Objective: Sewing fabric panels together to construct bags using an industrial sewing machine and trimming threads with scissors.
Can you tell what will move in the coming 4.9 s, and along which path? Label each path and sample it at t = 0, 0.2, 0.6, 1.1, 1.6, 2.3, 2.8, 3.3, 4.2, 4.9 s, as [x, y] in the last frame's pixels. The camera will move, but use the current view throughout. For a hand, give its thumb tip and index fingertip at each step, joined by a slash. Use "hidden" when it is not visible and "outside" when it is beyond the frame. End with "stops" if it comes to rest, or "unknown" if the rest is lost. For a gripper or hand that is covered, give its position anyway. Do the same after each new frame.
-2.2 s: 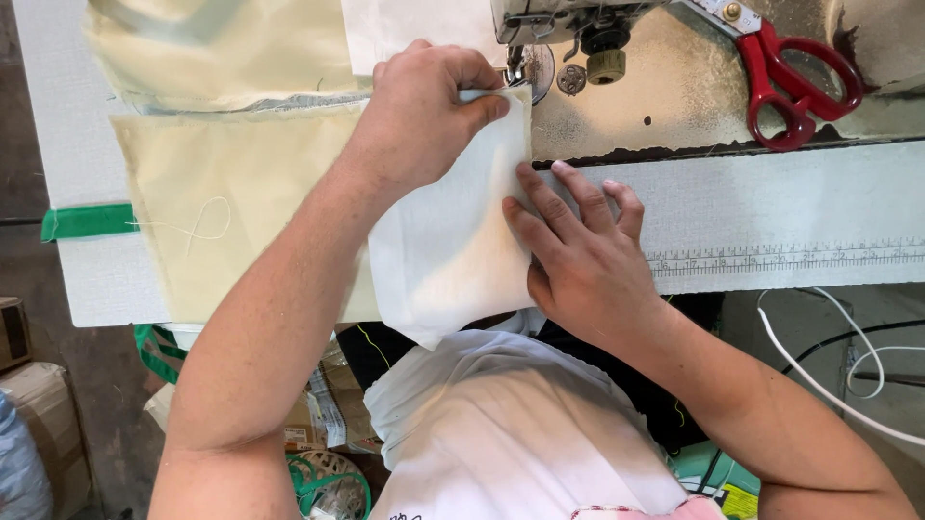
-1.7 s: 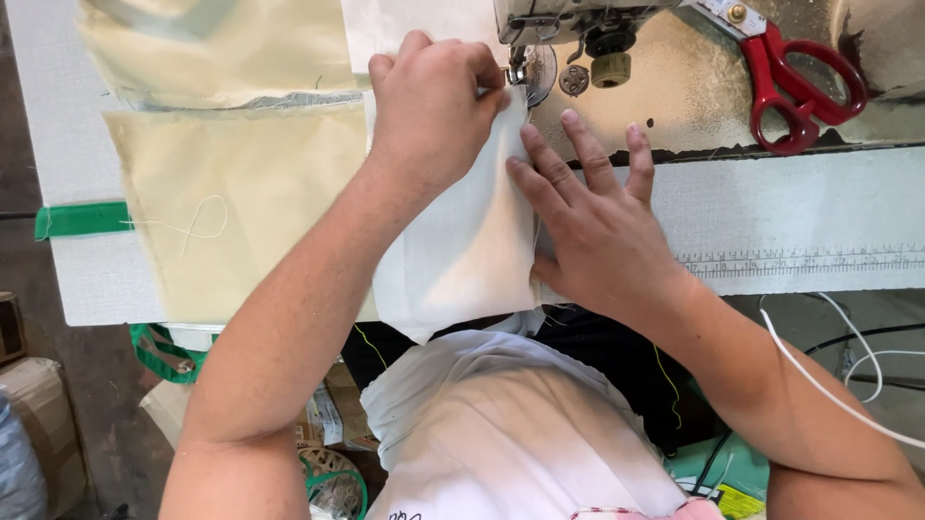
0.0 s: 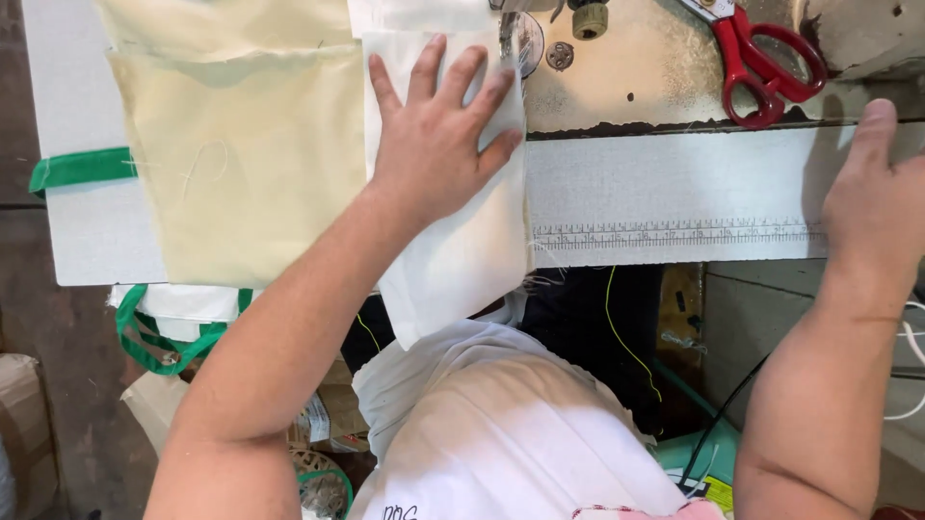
white fabric panel: [448, 195] [451, 191] [472, 176] [447, 204] [435, 220] [438, 180] [436, 156] [440, 149] [434, 103] [437, 104]
yellow fabric panel with green handle: [246, 166] [239, 165] [293, 173] [272, 198] [258, 196] [255, 168] [260, 157] [247, 156] [246, 135] [249, 144]
left hand: [521, 133]/[508, 71] [459, 126]/[447, 55] [13, 202]/[113, 200] [337, 128]/[280, 70] [402, 125]/[328, 48] [400, 109]/[323, 3] [390, 68]/outside [502, 174]/[488, 114] [508, 250]/[501, 159] [510, 209]/[508, 162]
right hand: [884, 103]/[880, 176] [858, 158]/[876, 111] [518, 322]/[513, 296] [515, 328]/[494, 325] [504, 340]/[498, 332] [516, 287]/[506, 293] [497, 274]/[491, 276] [515, 295]/[493, 286] [521, 230]/[519, 219] [513, 241]/[524, 249]

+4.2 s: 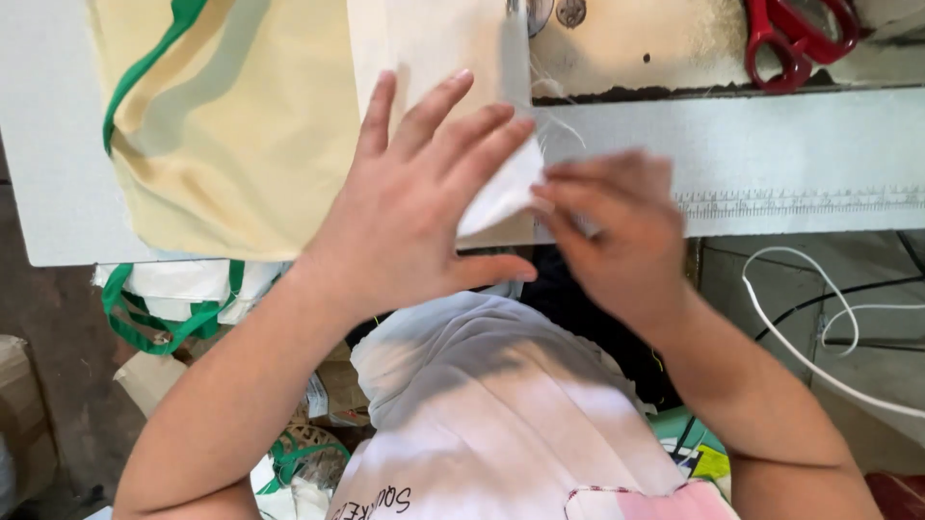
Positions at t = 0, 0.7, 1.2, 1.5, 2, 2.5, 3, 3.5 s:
white fabric panel: [441, 65] [442, 68] [434, 29] [433, 15] [431, 4] [452, 39] [450, 47] [446, 45]
yellow fabric panel with green handle: [231, 101] [235, 111] [226, 78] [221, 72] [219, 61] [239, 64] [235, 72] [229, 71]
red-handled scissors: [786, 26] [786, 26] [786, 26] [786, 26] [786, 26] [774, 60] [746, 77] [683, 75]
left hand: [522, 229]/[516, 129] [520, 184]/[518, 132] [516, 166]/[511, 83] [516, 148]/[505, 70] [513, 151]/[513, 66] [514, 128]/[510, 55] stops
right hand: [533, 207]/[531, 195] [523, 219]/[535, 227] [513, 182]/[519, 184] [528, 90]/[515, 42] [531, 59]/outside [784, 65]/[799, 80] [678, 96]/[731, 119] [650, 110]/[684, 108]

